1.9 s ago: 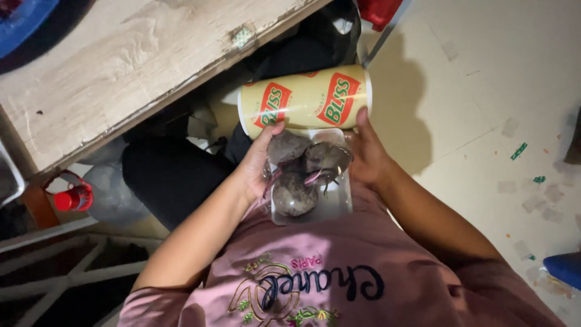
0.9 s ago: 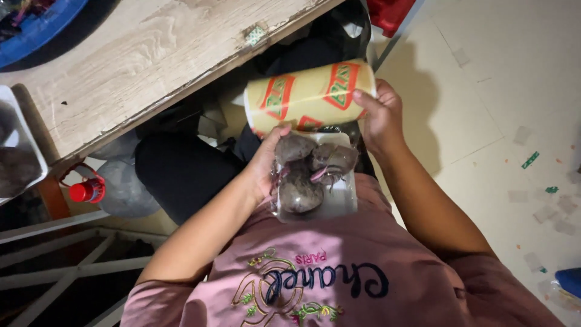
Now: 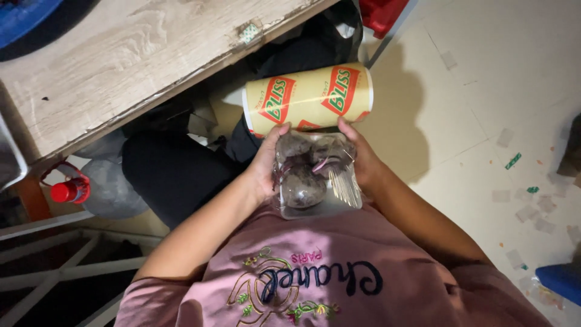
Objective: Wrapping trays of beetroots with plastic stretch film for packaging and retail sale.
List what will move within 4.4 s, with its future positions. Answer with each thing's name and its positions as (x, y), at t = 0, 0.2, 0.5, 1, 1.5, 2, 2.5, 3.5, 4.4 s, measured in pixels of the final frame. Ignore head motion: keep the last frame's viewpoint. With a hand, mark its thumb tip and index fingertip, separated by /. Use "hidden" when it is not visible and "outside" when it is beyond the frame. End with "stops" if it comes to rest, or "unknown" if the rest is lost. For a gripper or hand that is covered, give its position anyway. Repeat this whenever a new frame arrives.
white foam tray of three beetroots: (316, 174) (318, 172) (317, 171) (319, 167) (319, 166) (317, 164) (315, 159) (314, 167) (314, 163)
green and clear utility knife: hidden hidden hidden hidden outside outside outside (357, 103) (420, 99)
left hand: (295, 118)/(319, 137) (291, 116)/(315, 136) (272, 117)/(298, 139) (267, 131)/(271, 143) (264, 113)/(303, 129) (296, 119)/(313, 134) (292, 114)/(306, 126) (295, 122)/(304, 128) (291, 117)/(303, 125)
right hand: (342, 111)/(310, 128) (327, 116)/(311, 136) (333, 119)/(314, 139) (336, 122)/(325, 134) (333, 121)/(323, 129) (361, 108)/(356, 124) outside (407, 88)/(383, 83) (458, 99)/(446, 94)

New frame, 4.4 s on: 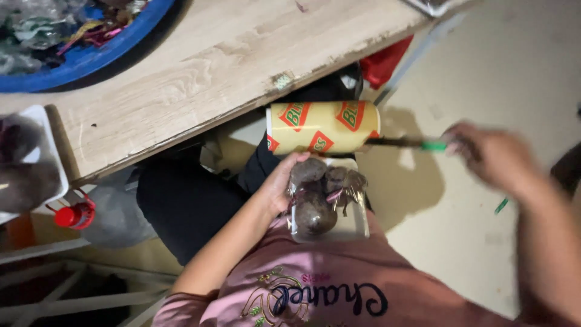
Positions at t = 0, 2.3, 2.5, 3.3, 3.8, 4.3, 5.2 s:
white foam tray of three beetroots: (328, 197) (306, 176) (291, 178) (261, 182) (251, 186) (260, 187) (316, 177)
yellow Bliss stretch film roll: (323, 127) (571, 84) outside (352, 5) (295, 12) stops
green and clear utility knife: (419, 144) outside hidden hidden (258, 48) (274, 45) (274, 45)
left hand: (308, 154)/(318, 162) (280, 138)/(290, 134) (265, 146)/(272, 136) (239, 170)/(246, 139) (224, 186)/(232, 142) (239, 200)/(238, 147) (302, 161)/(306, 134)
right hand: (454, 146)/(442, 141) outside outside unknown

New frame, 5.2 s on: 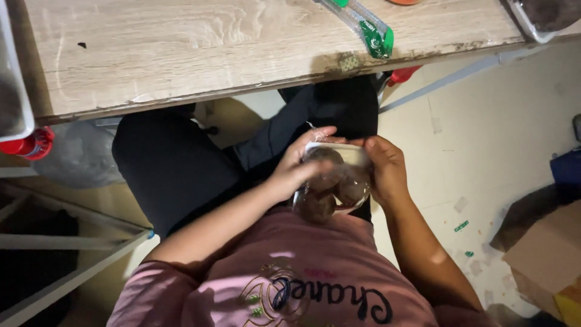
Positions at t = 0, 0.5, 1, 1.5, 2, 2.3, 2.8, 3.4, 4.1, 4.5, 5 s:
white foam tray of three beetroots: (333, 179) (334, 180) (333, 176) (332, 179) (328, 180) (310, 169) (266, 172) (254, 167) (256, 173) stops
left hand: (330, 162)/(337, 130) (305, 133)/(315, 128) (251, 188)/(256, 170) (264, 161)/(240, 108) (300, 165)/(309, 133) (287, 149)/(288, 135) (217, 162)/(249, 150) (201, 158)/(233, 142) (210, 164)/(238, 152) (208, 167)/(234, 152) (219, 181)/(221, 142)
right hand: (366, 140)/(355, 143) (369, 139)/(357, 144) (363, 136)/(355, 145) (363, 135)/(355, 142) (354, 134)/(345, 140) (361, 116)/(336, 134) (328, 193)/(320, 181) (311, 188)/(311, 187) (302, 187)/(296, 187) (316, 179)/(313, 185) (305, 178)/(299, 179)

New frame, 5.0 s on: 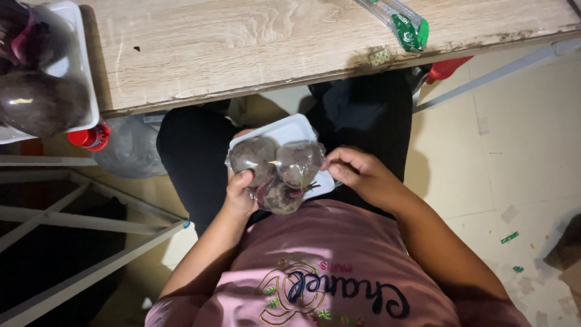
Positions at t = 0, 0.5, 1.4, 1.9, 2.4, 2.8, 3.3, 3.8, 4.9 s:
white foam tray of three beetroots: (281, 164) (284, 165) (296, 167) (299, 171) (295, 169) (295, 170) (298, 176) (297, 181) (270, 165)
left hand: (246, 168)/(249, 131) (262, 185)/(253, 132) (286, 192)/(272, 138) (289, 193)/(272, 138) (282, 187)/(268, 135) (275, 187)/(268, 134) (269, 192)/(268, 138) (260, 189)/(273, 136) (222, 172)/(248, 142)
right hand: (329, 168)/(324, 170) (352, 159)/(347, 161) (358, 126)/(352, 134) (355, 120)/(350, 122) (356, 121)/(354, 123) (359, 122)/(356, 126) (358, 126)/(351, 132) (329, 141)/(318, 134) (335, 184)/(336, 162)

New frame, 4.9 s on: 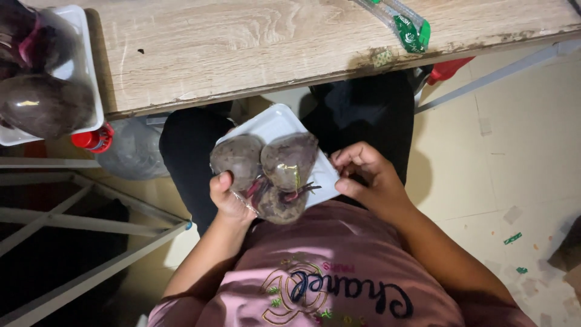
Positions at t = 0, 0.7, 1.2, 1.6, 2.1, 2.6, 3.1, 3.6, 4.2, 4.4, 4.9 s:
white foam tray of three beetroots: (273, 165) (269, 167) (275, 167) (271, 166) (273, 167) (275, 173) (279, 170) (289, 172) (331, 183) (339, 181) (406, 126)
left hand: (225, 172)/(251, 142) (216, 182)/(237, 140) (217, 174)/(243, 142) (212, 171)/(240, 141) (214, 171)/(242, 143) (216, 172)/(244, 144) (223, 169)/(251, 142) (252, 165)/(267, 143) (311, 124)/(335, 124) (294, 118)/(329, 132) (273, 170)/(331, 107)
right hand: (337, 185)/(338, 162) (344, 162)/(343, 169) (319, 173)/(307, 172) (329, 174)/(322, 168) (327, 164)/(321, 161) (320, 164)/(312, 170) (322, 168)/(317, 160) (357, 144)/(313, 145) (358, 129)/(344, 128) (372, 132)/(351, 140) (428, 112)/(400, 98)

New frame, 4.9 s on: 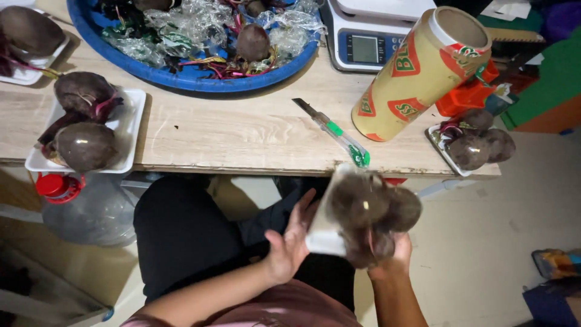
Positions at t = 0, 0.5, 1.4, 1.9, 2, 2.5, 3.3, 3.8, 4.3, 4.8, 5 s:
white foam tray of three beetroots: (361, 216) (305, 193) (285, 228) (283, 228) (285, 229) (287, 230) (292, 238) (295, 239) (296, 242) (295, 247) (296, 249)
left hand: (267, 230)/(312, 192) (243, 183)/(291, 168) (228, 208)/(275, 197) (227, 213)/(276, 200) (229, 215)/(275, 203) (236, 211)/(282, 204) (258, 225)/(289, 222) (268, 232)/(293, 231) (263, 232)/(294, 233) (257, 223)/(290, 223) (260, 223)/(292, 224)
right hand: (376, 207)/(357, 196) (343, 226)/(329, 202) (333, 202)/(326, 202) (329, 199)/(324, 205) (327, 200)/(324, 205) (332, 179)/(328, 189) (328, 187)/(326, 189) (328, 188)/(320, 207) (334, 189)/(334, 194) (323, 195)/(319, 202) (314, 200)/(312, 205)

